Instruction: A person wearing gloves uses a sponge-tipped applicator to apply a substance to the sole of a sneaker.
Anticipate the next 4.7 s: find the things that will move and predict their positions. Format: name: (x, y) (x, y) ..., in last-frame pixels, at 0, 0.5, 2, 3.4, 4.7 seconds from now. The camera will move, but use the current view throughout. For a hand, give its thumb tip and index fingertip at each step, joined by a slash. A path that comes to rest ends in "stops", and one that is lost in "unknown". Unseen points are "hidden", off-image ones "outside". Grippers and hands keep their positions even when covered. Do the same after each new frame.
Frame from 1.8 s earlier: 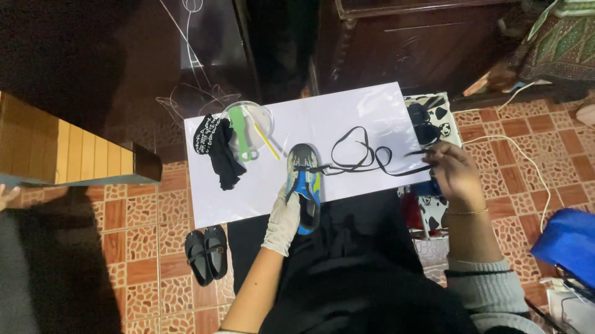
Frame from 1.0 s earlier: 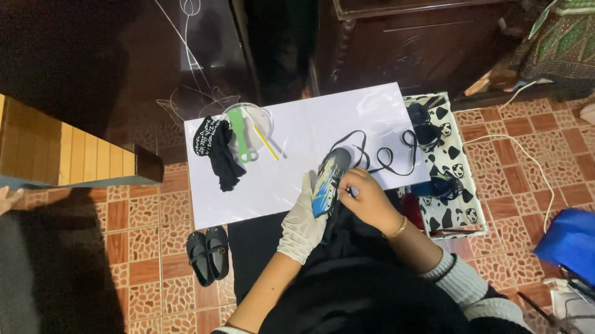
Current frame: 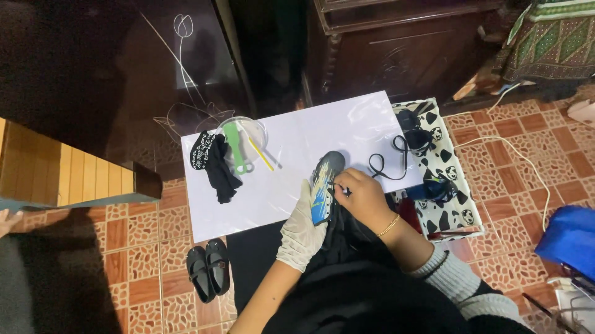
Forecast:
black shoelace: (379, 168) (381, 167) (377, 172) (380, 175) (342, 169)
right hand: (337, 184)/(337, 186) (343, 189)/(339, 191) (330, 191)/(331, 187) (337, 182)/(337, 184) (346, 159)/(355, 165)

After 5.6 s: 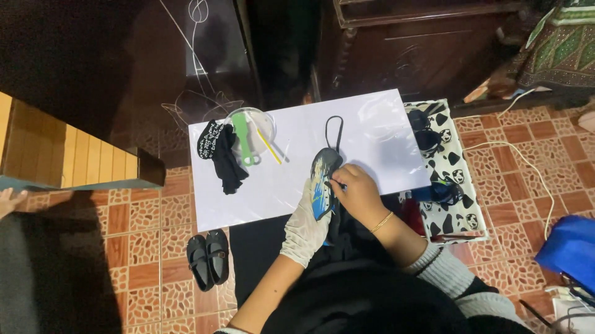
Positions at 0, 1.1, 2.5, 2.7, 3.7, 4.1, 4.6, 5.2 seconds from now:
blue and grey sneaker: (324, 186) (342, 201) (330, 191) (326, 197) (324, 193) (322, 191) (320, 192) (331, 198)
black shoelace: (335, 144) (365, 126) (355, 157) (352, 158) (357, 160) (358, 158) (359, 151) (365, 156)
left hand: (332, 208)/(310, 178) (343, 217)/(339, 204) (328, 210)/(316, 192) (326, 212)/(315, 195) (325, 208)/(313, 191) (323, 206)/(309, 190) (325, 206)/(311, 191) (326, 208)/(316, 194)
right hand: (332, 181)/(335, 179) (401, 79)/(406, 73) (357, 163)/(360, 167) (360, 167)/(349, 152) (370, 153)/(380, 162) (366, 157)/(369, 146) (327, 183)/(331, 178) (400, 143)/(399, 143)

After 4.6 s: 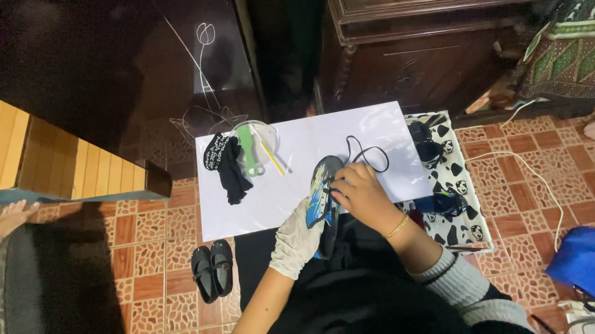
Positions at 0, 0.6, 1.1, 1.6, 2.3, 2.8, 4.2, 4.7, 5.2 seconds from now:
blue and grey sneaker: (323, 199) (333, 206) (331, 202) (325, 204) (332, 205) (328, 199) (317, 204) (318, 208) (319, 214)
black shoelace: (361, 160) (367, 165) (361, 165) (373, 165) (381, 163) (379, 167) (372, 174) (376, 186) (368, 172)
left hand: (327, 214)/(314, 199) (329, 215)/(319, 201) (328, 217)/(315, 203) (329, 217)/(316, 202) (327, 228)/(317, 203) (336, 220)/(319, 194) (322, 193)/(323, 173) (321, 206)/(331, 182) (310, 191)/(336, 202)
right hand: (329, 191)/(334, 186) (401, 152)/(400, 152) (372, 168)/(374, 152) (333, 185)/(336, 182) (353, 193)/(353, 189) (340, 186)/(342, 188) (361, 204)/(376, 212) (519, 153)/(527, 185) (399, 155)/(402, 146)

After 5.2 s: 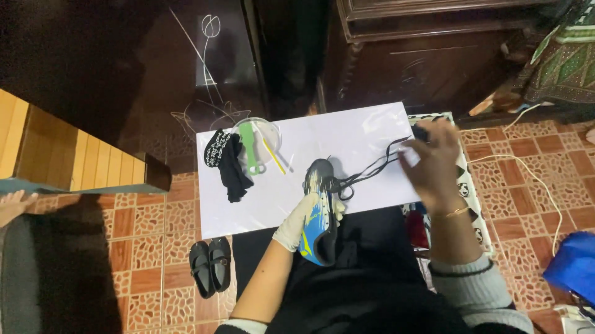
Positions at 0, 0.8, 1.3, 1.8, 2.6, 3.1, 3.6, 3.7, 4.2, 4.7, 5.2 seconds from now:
blue and grey sneaker: (320, 212) (319, 211) (320, 217) (316, 220) (321, 222) (321, 222) (315, 221) (315, 221) (322, 224) (309, 221) (307, 221)
black shoelace: (370, 170) (360, 184) (484, 195) (354, 187) (391, 198) (374, 192) (391, 193) (372, 185) (367, 190) (367, 188) (356, 185)
left hand: (311, 188)/(337, 199) (327, 203)/(324, 184) (323, 208)/(332, 198) (338, 212)/(328, 196) (335, 209)/(327, 198) (327, 211)/(328, 196) (318, 208)/(320, 196) (321, 209)/(320, 196) (338, 212)/(323, 194) (318, 203)/(311, 192) (318, 206)/(309, 197)
right hand: (401, 154)/(404, 144) (358, 206)/(352, 214) outside (362, 187)/(357, 169) (349, 210)/(349, 212) (388, 171)/(386, 170) (340, 198)/(336, 188) (331, 211)/(332, 203) (342, 209)/(344, 218) (359, 213)/(360, 218) (350, 205)/(350, 179)

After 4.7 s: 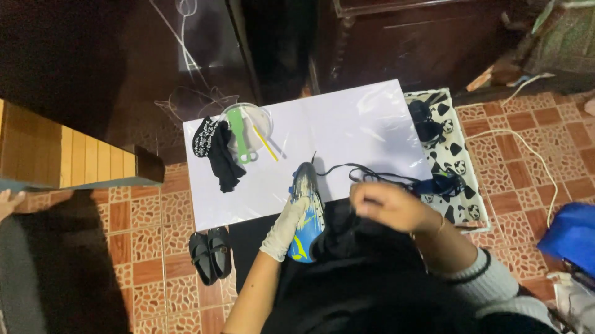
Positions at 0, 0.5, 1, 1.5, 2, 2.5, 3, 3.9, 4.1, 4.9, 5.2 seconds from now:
blue and grey sneaker: (307, 212) (304, 211) (303, 216) (315, 213) (310, 205) (318, 168) (324, 162) (320, 163) (319, 164) (313, 173) (317, 169)
black shoelace: (366, 176) (354, 172) (369, 183) (388, 114) (352, 93) (342, 121) stops
green scrub brush: (239, 135) (239, 135) (239, 135) (239, 135) (239, 135) (239, 135) (239, 135) (246, 127) (248, 121) (277, 114) (348, 137)
left hand: (315, 193)/(308, 181) (315, 195)/(306, 186) (318, 209)/(309, 194) (310, 231)/(309, 203) (311, 216)/(305, 197) (328, 168)/(309, 159) (328, 180)/(301, 161) (332, 200)/(318, 183) (333, 196)/(320, 184) (319, 197)/(307, 172) (321, 196)/(293, 159)
right hand: (357, 203)/(359, 208) (349, 193)/(348, 166) (377, 185)/(375, 184) (399, 94)/(404, 85) (363, 73)/(361, 68) (330, 156)/(330, 134) (332, 173)/(327, 154) (257, 146)/(254, 140) (267, 135)/(263, 130) (297, 124)/(288, 116) (364, 155)/(357, 141)

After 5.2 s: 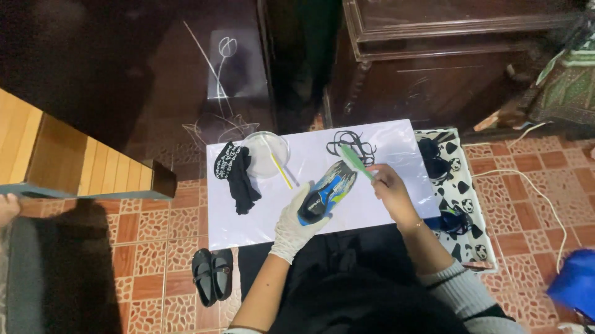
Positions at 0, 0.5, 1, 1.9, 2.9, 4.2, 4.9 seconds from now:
blue and grey sneaker: (327, 193) (335, 202) (338, 208) (342, 210) stops
green scrub brush: (360, 165) (363, 197) (364, 196) (377, 187) (362, 201) (375, 188) (365, 199)
left hand: (330, 220)/(305, 182) (330, 231)/(317, 194) (337, 229)/(327, 200) (337, 230)/(327, 206) (339, 233)/(331, 210) stops
right hand: (372, 182)/(366, 168) (370, 208)/(365, 195) (371, 211)/(366, 198) (378, 204)/(375, 194) (373, 214)/(367, 201) (378, 207)/(375, 199) (375, 216)/(372, 206)

